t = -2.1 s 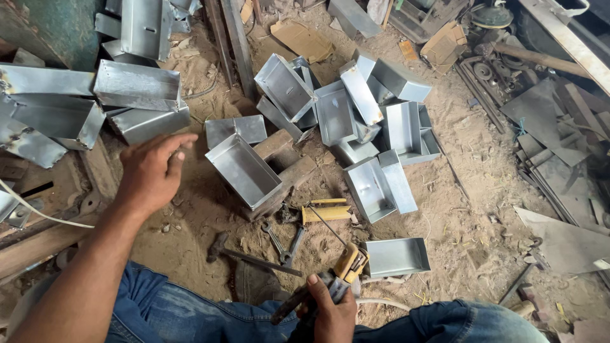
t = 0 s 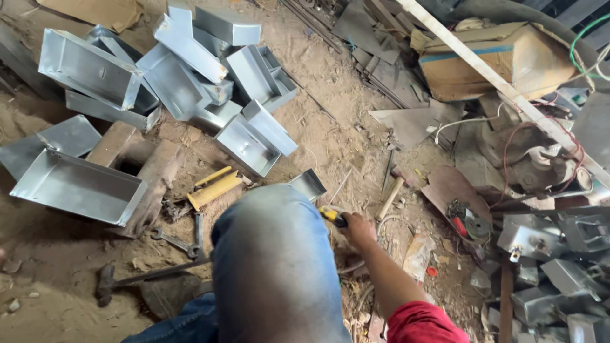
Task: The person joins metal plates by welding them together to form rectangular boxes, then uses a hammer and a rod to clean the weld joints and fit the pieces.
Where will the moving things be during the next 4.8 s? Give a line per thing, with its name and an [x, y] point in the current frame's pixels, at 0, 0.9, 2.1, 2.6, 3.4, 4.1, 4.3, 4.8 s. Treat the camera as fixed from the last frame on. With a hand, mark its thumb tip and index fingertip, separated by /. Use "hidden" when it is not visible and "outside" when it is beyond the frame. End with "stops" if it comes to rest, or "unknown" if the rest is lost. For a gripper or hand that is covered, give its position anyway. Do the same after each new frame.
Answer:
yellow and black welding electrode holder with rod: [339, 220] [318, 234] stops
metal-handled hammer: [152, 274] [152, 274] [164, 237] [134, 196] [146, 190] [126, 212] [131, 203] [146, 195]
rectangular sheet metal box: [80, 188] [80, 188] [88, 197] [88, 199] [107, 210] [87, 202] [88, 202] [87, 208]
left hand: [47, 236]/[36, 230] [21, 246]/[17, 254] [84, 240]/[75, 213] [97, 234]/[94, 222] [99, 242]/[109, 232] [78, 235]/[90, 233] [82, 235]/[95, 233] [78, 241]/[88, 242]
right hand: [340, 229]/[341, 216] [175, 269]/[161, 251] [174, 237]/[186, 239] [150, 196]/[142, 189] [161, 194]/[160, 189] [152, 209]/[137, 202] [161, 201]/[135, 192] [174, 189]/[148, 178]

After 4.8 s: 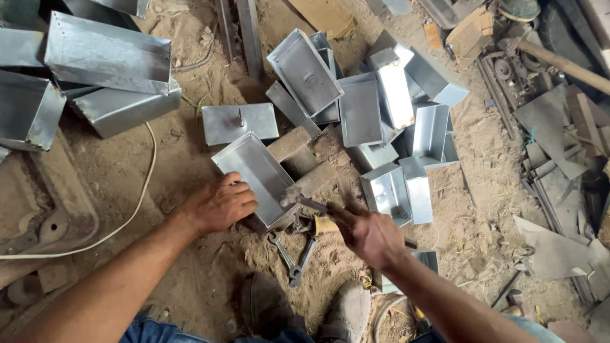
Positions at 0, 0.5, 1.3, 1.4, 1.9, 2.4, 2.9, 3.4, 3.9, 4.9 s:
metal-handled hammer: [314, 204] [311, 207] [422, 180] [432, 181] [410, 205] [340, 236] [345, 241] [347, 228] [355, 229] [363, 230]
rectangular sheet metal box: [255, 179] [258, 181] [250, 181] [262, 171] [258, 167] [261, 168] [257, 174] [258, 173] [260, 174] [262, 178]
left hand: [243, 207]/[247, 211] [240, 202]/[248, 201] [269, 161]/[266, 170] [269, 149]/[265, 155] [253, 184]/[258, 175] [245, 202]/[262, 175] [256, 199]/[266, 176] stops
right hand: [343, 217]/[325, 192] [340, 223]/[327, 202] [392, 198]/[385, 189] [397, 199]/[392, 189] [374, 214]/[368, 201] [323, 234]/[325, 220] [324, 231]/[328, 218] [326, 227]/[329, 214] [329, 224]/[329, 210] [331, 218]/[331, 213]

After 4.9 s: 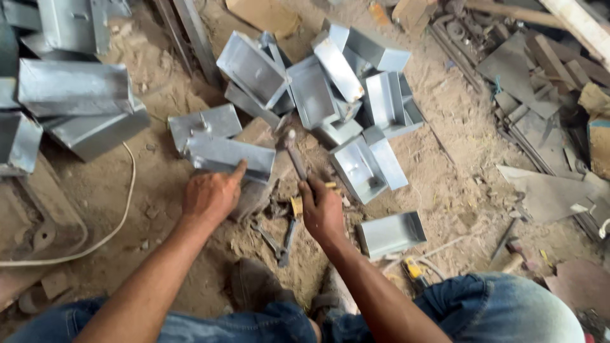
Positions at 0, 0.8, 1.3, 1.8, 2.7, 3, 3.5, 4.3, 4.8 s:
yellow and black welding electrode holder with rod: [418, 280] [418, 280] [418, 280] [413, 271] [491, 228] [390, 280] [361, 274] stops
metal-handled hammer: [297, 164] [295, 252] [289, 264] stops
left hand: [235, 181]/[243, 160] [252, 266]/[260, 235] [262, 282]/[273, 248] outside/[273, 311] [309, 333]/[308, 293] [336, 337]/[351, 285] [338, 328]/[340, 292] [342, 329]/[339, 297] [340, 330]/[341, 298]
right hand: [301, 182]/[304, 180] [295, 275]/[299, 260] [412, 247]/[412, 241] [411, 287]/[415, 274] [503, 223]/[470, 200] [357, 281]/[378, 250] [335, 280]/[351, 261] [337, 284]/[351, 260] [340, 283]/[357, 266]

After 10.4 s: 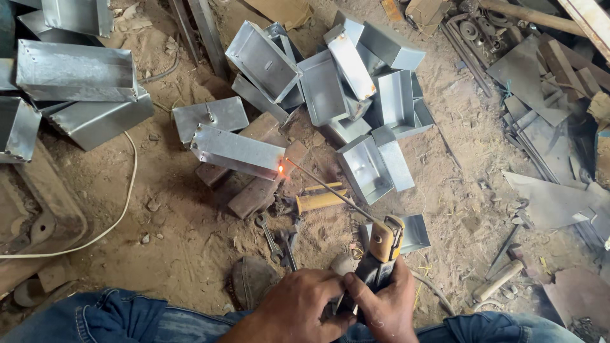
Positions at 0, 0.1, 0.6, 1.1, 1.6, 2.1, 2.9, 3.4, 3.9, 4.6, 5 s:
right hand: [349, 277]/[365, 263] [349, 276]/[366, 263] [349, 276]/[364, 262] [350, 275]/[365, 258] [353, 275]/[372, 259] [350, 275]/[367, 263] [349, 277]/[365, 262] [355, 275]/[371, 258] [349, 271]/[365, 259] [352, 272]/[368, 248] [352, 270]/[371, 256]

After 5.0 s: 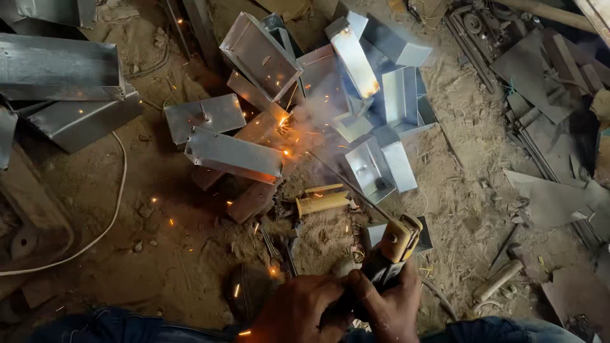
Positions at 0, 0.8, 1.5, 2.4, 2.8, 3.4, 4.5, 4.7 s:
yellow and black welding electrode holder with rod: [385, 266] [381, 265] [387, 268] [386, 266] [384, 266] [382, 266] [390, 267] [406, 265]
left hand: [342, 323]/[345, 298] [345, 322]/[343, 298] [344, 327]/[352, 295] [345, 327]/[349, 299] [346, 328]/[346, 300] [343, 325]/[347, 293] [344, 321]/[352, 292] [355, 318]/[357, 280]
right hand: [355, 274]/[374, 259] [352, 275]/[368, 260] [359, 276]/[378, 259] [357, 277]/[373, 261] [356, 277]/[371, 262] [354, 275]/[369, 258] [359, 274]/[380, 259] [373, 269]/[395, 249]

